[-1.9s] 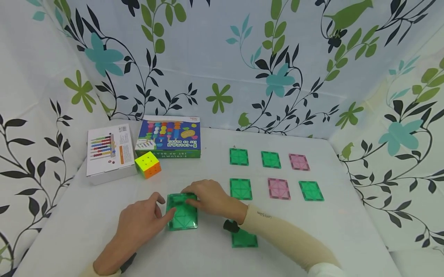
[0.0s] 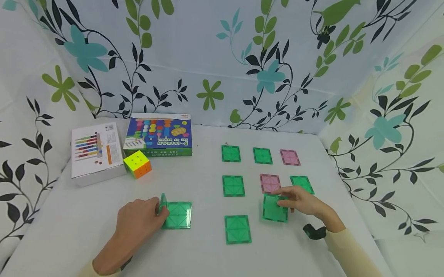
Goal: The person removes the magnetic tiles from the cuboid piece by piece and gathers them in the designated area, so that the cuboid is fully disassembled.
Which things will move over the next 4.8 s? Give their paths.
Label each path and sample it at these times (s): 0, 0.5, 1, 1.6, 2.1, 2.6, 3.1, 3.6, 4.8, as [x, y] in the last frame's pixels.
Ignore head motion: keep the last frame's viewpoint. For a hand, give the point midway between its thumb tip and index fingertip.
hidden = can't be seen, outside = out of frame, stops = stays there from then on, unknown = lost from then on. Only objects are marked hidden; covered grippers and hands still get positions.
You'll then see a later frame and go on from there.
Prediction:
green square magnetic tile: [275, 208] [282, 222] stops
green square magnetic tile: [178, 215] [178, 215] [178, 215] [178, 215] [178, 215] [173, 216] [174, 215] [197, 201] [312, 220]
right hand: [271, 199] [277, 213] [275, 215] [272, 223] [201, 209] [170, 217] [173, 215] [191, 201] [304, 222]

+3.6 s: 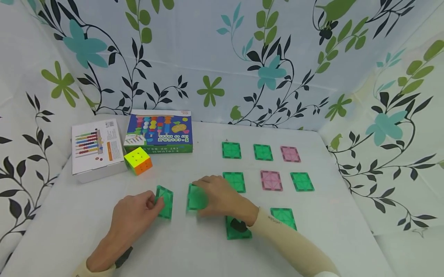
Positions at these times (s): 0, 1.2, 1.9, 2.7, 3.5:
green square magnetic tile: [198, 198] [312, 217] [315, 218] stops
green square magnetic tile: [164, 202] [166, 204] [166, 204] [169, 203] [189, 191]
left hand: [156, 205] [158, 205] [158, 206] [163, 204] [166, 202]
right hand: [192, 198] [304, 218] [305, 216] [175, 201] [183, 192]

